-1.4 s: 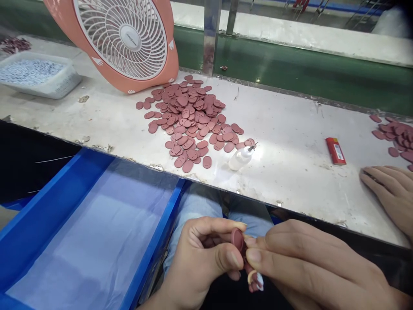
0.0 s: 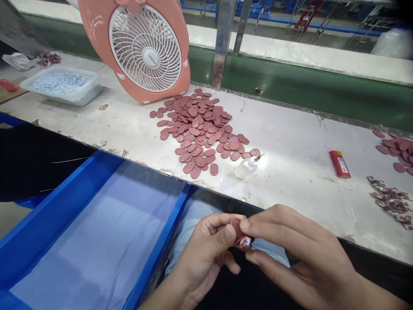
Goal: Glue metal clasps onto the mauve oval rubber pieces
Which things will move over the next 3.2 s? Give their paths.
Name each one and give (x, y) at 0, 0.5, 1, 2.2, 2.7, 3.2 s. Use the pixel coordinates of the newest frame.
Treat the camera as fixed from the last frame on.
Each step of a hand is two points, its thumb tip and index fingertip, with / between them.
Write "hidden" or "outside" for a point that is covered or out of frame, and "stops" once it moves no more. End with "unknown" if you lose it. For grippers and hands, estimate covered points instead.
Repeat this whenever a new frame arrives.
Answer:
mauve oval rubber piece: (237, 229) (226, 220) (224, 222) (220, 221) (220, 225) (219, 226)
small brown and silver clasp: (244, 242) (231, 218) (229, 220) (225, 220) (226, 227) (226, 228)
left hand: (235, 226)/(244, 222) (219, 209)/(226, 223) (217, 211)/(224, 222) (216, 210)/(221, 220) (215, 214)/(224, 225) (211, 214)/(221, 228)
right hand: (258, 247)/(245, 230) (245, 222)/(232, 213) (239, 222)/(224, 214) (233, 221)/(227, 223) (233, 233)/(224, 219) (235, 229)/(221, 219)

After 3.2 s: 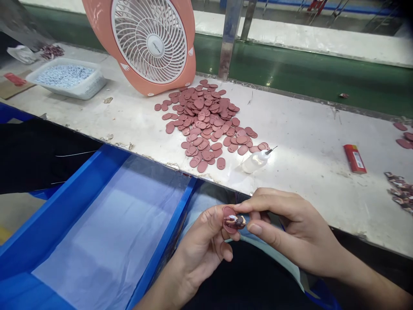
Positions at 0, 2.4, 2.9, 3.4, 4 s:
clear needle-tip glue bottle: (255, 161) (255, 161) (255, 161) (255, 161) (266, 172)
left hand: (221, 207)/(230, 221) (127, 161)/(123, 160) (131, 159)/(126, 159) (116, 155)/(112, 154) (198, 185)/(208, 182)

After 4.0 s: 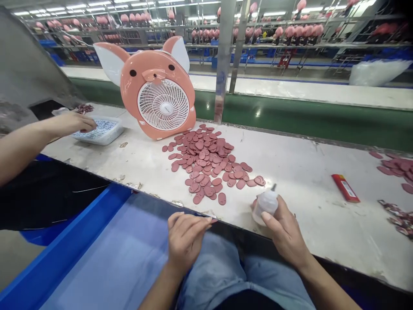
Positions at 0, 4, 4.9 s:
clear needle-tip glue bottle: (265, 207) (336, 267) (260, 204)
mauve oval rubber piece: hidden (236, 253) (230, 236)
small brown and silver clasp: hidden (293, 214) (287, 231)
left hand: (203, 223)/(212, 219) (237, 261)/(232, 241) (233, 232)/(226, 226)
right hand: (258, 209)/(255, 201) (382, 297)/(302, 241) (295, 245)/(287, 229)

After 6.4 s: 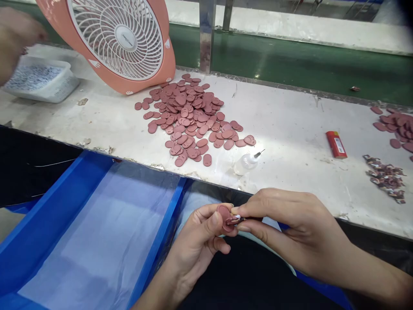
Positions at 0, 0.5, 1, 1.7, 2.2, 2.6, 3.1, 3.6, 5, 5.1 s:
mauve oval rubber piece: (225, 218) (220, 215) (216, 208) (218, 211) (212, 213) (171, 214) (160, 222) (176, 238) (193, 238) (193, 238)
small brown and silver clasp: (234, 220) (227, 219) (222, 215) (224, 218) (202, 185) (202, 185) (184, 214) hidden hidden hidden
left hand: (223, 212)/(231, 212) (219, 208)/(226, 209) (215, 205)/(220, 208) (215, 207)/(222, 210) (203, 203)/(215, 214) (170, 212)/(171, 207) (158, 219)/(159, 214) (165, 234)/(185, 224) (189, 239)/(201, 234) (188, 240)/(201, 234)
right hand: (243, 225)/(234, 221) (238, 221)/(228, 222) (233, 217)/(224, 224) (233, 224)/(222, 222) (228, 211)/(217, 206) (221, 211)/(217, 212) (186, 215)/(185, 209) (205, 232)/(190, 228) (205, 254)/(193, 263) (210, 251)/(195, 264)

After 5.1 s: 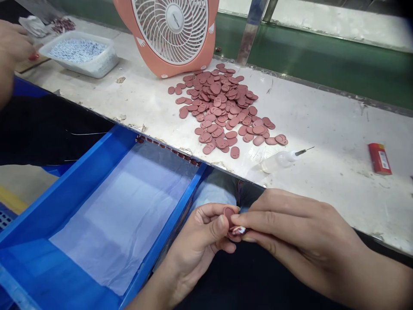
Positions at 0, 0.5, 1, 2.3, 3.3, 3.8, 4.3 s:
mauve oval rubber piece: (230, 218) (231, 218) (229, 208) (225, 193) (132, 155) hidden hidden
small brown and silver clasp: hidden (269, 48) (269, 48) (269, 48) (269, 48) (269, 48) (286, 74)
left hand: (229, 218)/(235, 217) (234, 220)/(236, 215) (229, 205)/(236, 204) (212, 186)/(234, 187) (139, 149)/(137, 150) (143, 144)/(138, 142) (142, 147)/(125, 141)
right hand: (251, 233)/(238, 240) (257, 236)/(232, 232) (244, 219)/(229, 216) (239, 200)/(228, 194) unknown

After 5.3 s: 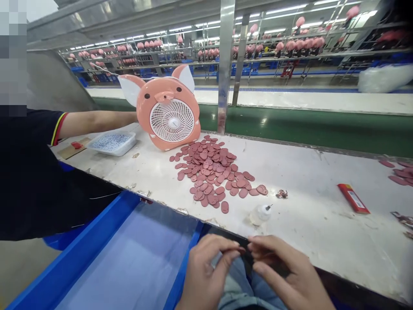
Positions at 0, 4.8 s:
clear needle-tip glue bottle: (260, 214) (268, 211)
right hand: (261, 257)/(256, 243) (268, 214)/(273, 193)

